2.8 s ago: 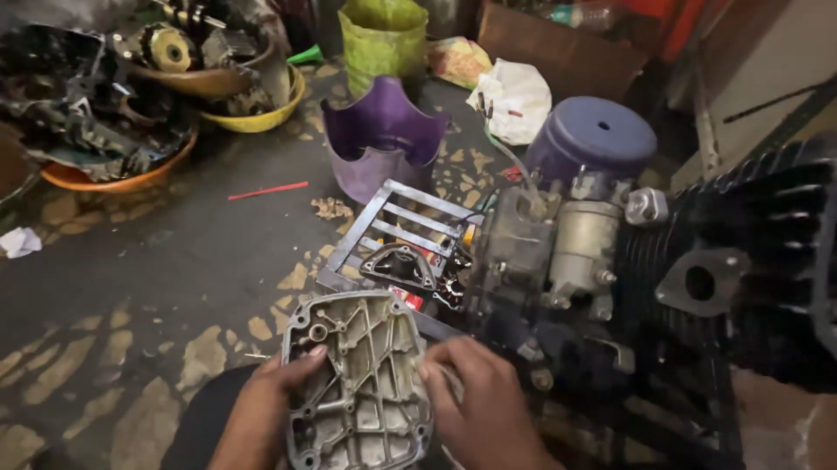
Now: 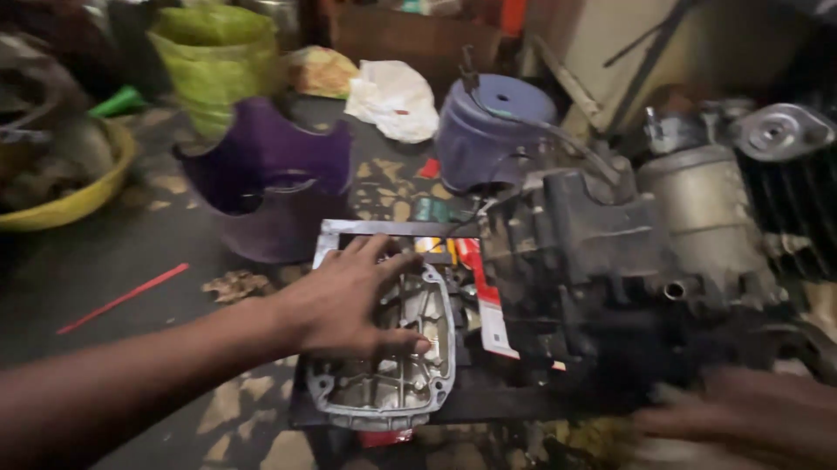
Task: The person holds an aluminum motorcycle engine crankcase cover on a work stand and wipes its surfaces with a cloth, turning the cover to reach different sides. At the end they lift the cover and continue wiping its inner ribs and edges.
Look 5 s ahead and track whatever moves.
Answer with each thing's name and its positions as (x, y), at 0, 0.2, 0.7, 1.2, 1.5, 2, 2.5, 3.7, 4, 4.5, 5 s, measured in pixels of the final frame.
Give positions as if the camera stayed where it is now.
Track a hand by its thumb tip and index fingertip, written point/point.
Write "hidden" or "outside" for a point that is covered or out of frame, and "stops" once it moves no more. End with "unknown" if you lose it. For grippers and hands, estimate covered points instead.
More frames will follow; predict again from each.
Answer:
aluminum crankcase cover: (386, 342) (394, 350) (390, 359) (397, 354) (395, 353) (396, 342) (388, 350) (391, 349) (389, 352) (392, 350) (391, 344)
grey wiping cloth: hidden (518, 420) (507, 437) (510, 415) (513, 422) (487, 395) (509, 410) (516, 406) (507, 406) (522, 431) (526, 419)
left hand: (421, 353)/(416, 253) (420, 356)/(424, 258) (418, 359)/(430, 253) (428, 333)/(431, 252) (426, 329)/(427, 257) (414, 326)/(425, 253) (414, 331)/(421, 256) (410, 330)/(429, 254) (409, 329)/(425, 255) (414, 329)/(429, 258) (452, 340)/(437, 334)

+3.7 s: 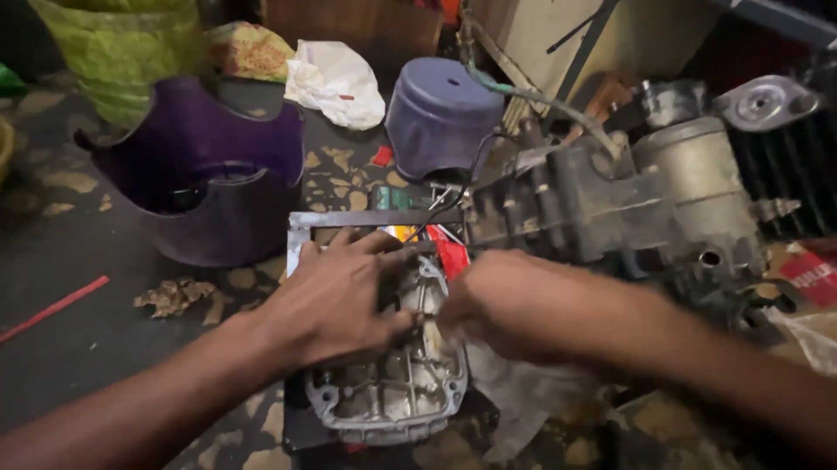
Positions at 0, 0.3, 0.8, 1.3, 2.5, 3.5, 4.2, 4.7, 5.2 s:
aluminum crankcase cover: (387, 346) (384, 349) (388, 347) (388, 341) (384, 324) (384, 336) stops
grey wiping cloth: (523, 394) (514, 395) (533, 419) (535, 406) (525, 389) stops
left hand: (407, 324)/(420, 244) (406, 324)/(415, 245) (411, 323)/(419, 249) (452, 332)/(434, 327) (449, 372)/(446, 377) (448, 345)/(439, 358) (458, 352)/(439, 367) outside/(479, 461) (450, 370)/(431, 378)
right hand: (467, 338)/(450, 338) (468, 337)/(453, 335) (484, 348)/(471, 346) (480, 312)/(471, 303) (459, 298)/(443, 296) stops

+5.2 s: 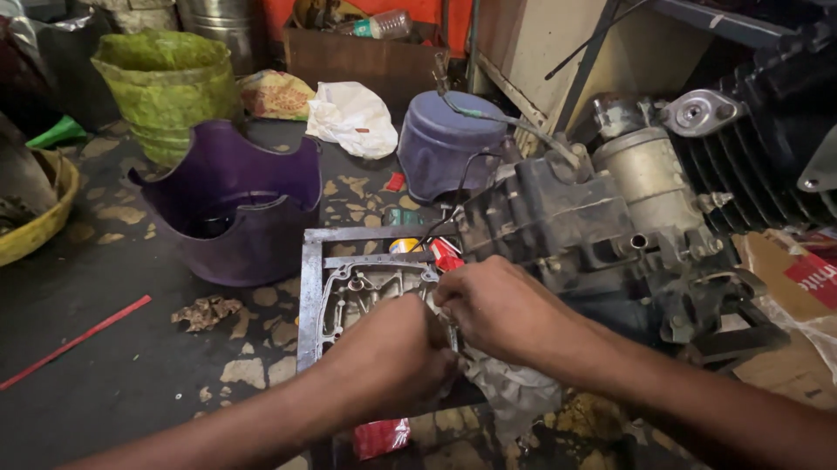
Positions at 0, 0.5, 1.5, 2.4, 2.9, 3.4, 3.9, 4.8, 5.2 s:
grey wiping cloth: (515, 389) (518, 392) (521, 393) (529, 398) (519, 399) (462, 432) (484, 439) (471, 441) hidden
left hand: (444, 364)/(427, 373) (437, 360)/(430, 372) (418, 445)/(409, 451) (460, 415)/(446, 395) (419, 438)/(379, 367) (412, 367)/(409, 303) (409, 342)/(412, 306) (411, 342)/(411, 303) (404, 346)/(411, 310)
right hand: (453, 303)/(442, 300) (454, 303)/(444, 303) (455, 306)/(451, 309) (453, 308)/(451, 309) (457, 315)/(463, 315) (457, 404)/(450, 388) (455, 392)/(458, 386) (441, 418)/(412, 420) (416, 433)/(398, 433)

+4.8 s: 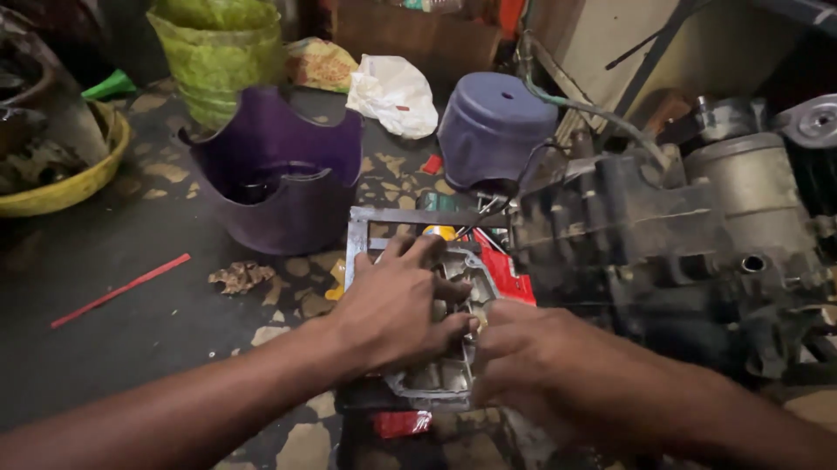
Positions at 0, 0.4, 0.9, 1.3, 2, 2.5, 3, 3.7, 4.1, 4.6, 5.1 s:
aluminum crankcase cover: (434, 326) (435, 325) (426, 329) (431, 330) (447, 331) (435, 323) (449, 313) (448, 320) stops
grey wiping cloth: (534, 437) hidden hidden hidden (548, 416) (555, 441) (571, 440) (561, 435) (553, 436) (555, 441) (551, 435)
left hand: (465, 328)/(463, 288) (455, 331)/(461, 295) (457, 333)/(460, 293) (458, 336)/(459, 295) (454, 344)/(453, 328) (438, 414)/(428, 408) (463, 427)/(442, 390) (384, 452)/(407, 434) (392, 399)/(387, 385) (407, 388)/(430, 382) (356, 372)/(371, 377)
right hand: (501, 409)/(472, 408) (475, 422)/(458, 419) (487, 416)/(474, 407) (470, 417)/(456, 414) (513, 353)/(513, 351) (495, 397)/(494, 384) (505, 391)/(495, 369) (506, 394)/(503, 381) (504, 394)/(501, 382) stops

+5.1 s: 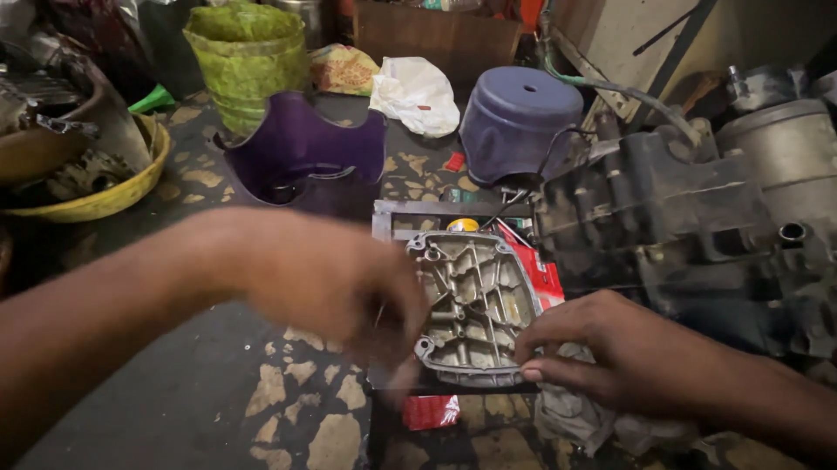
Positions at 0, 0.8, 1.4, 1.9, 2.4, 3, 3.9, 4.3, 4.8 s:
grey wiping cloth: (582, 414) (571, 414) (573, 414) (569, 405) (571, 395) (567, 395) (570, 386) (579, 386) (589, 359)
left hand: (387, 350)/(402, 356) (393, 383)/(417, 360) (336, 257)/(337, 241) (384, 288)/(386, 273) (397, 273)/(432, 273) (406, 249)/(400, 249) (436, 260)/(416, 226) (434, 262)/(429, 248) (249, 258)/(234, 259)
right hand: (530, 379)/(525, 367) (526, 375)/(521, 363) (529, 372)/(526, 364) (530, 373)/(527, 364) (528, 373)/(525, 367) (532, 371)/(526, 363) (532, 371)/(525, 361) (537, 366)/(530, 359) (558, 370)/(561, 352)

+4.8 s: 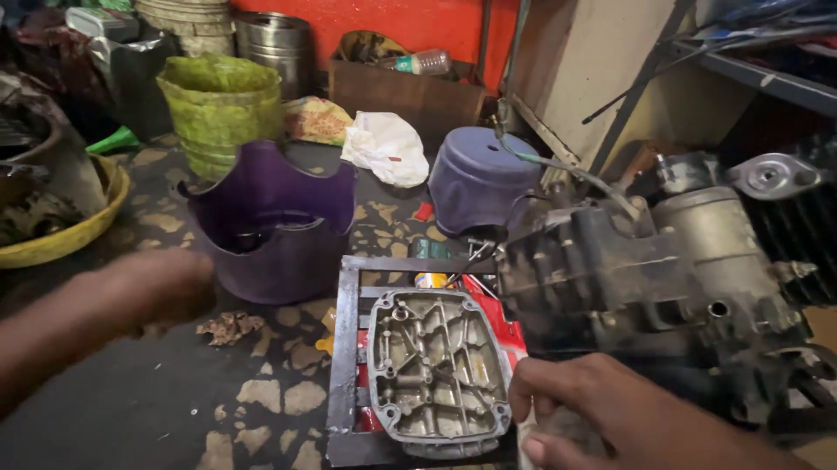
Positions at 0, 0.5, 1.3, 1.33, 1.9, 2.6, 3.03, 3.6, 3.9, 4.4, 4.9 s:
aluminum crankcase cover: (438, 368) (446, 369) (416, 395) (418, 393) (413, 392) (413, 397) stops
grey wiping cloth: (556, 431) (564, 446) (563, 459) (567, 461) (557, 456) (565, 468) (566, 467) outside outside stops
left hand: (212, 314)/(194, 314) (481, 344)/(474, 290) (440, 374)/(455, 318) (440, 374)/(454, 319) (441, 373)/(455, 318) (434, 382)/(454, 319) stops
right hand: (526, 444)/(529, 423) (532, 364)/(515, 347) (476, 384)/(480, 374) (474, 376)/(476, 364) (495, 376)/(493, 363) (505, 390)/(492, 390) (505, 396)/(485, 389) (494, 456)/(481, 452) outside outside outside

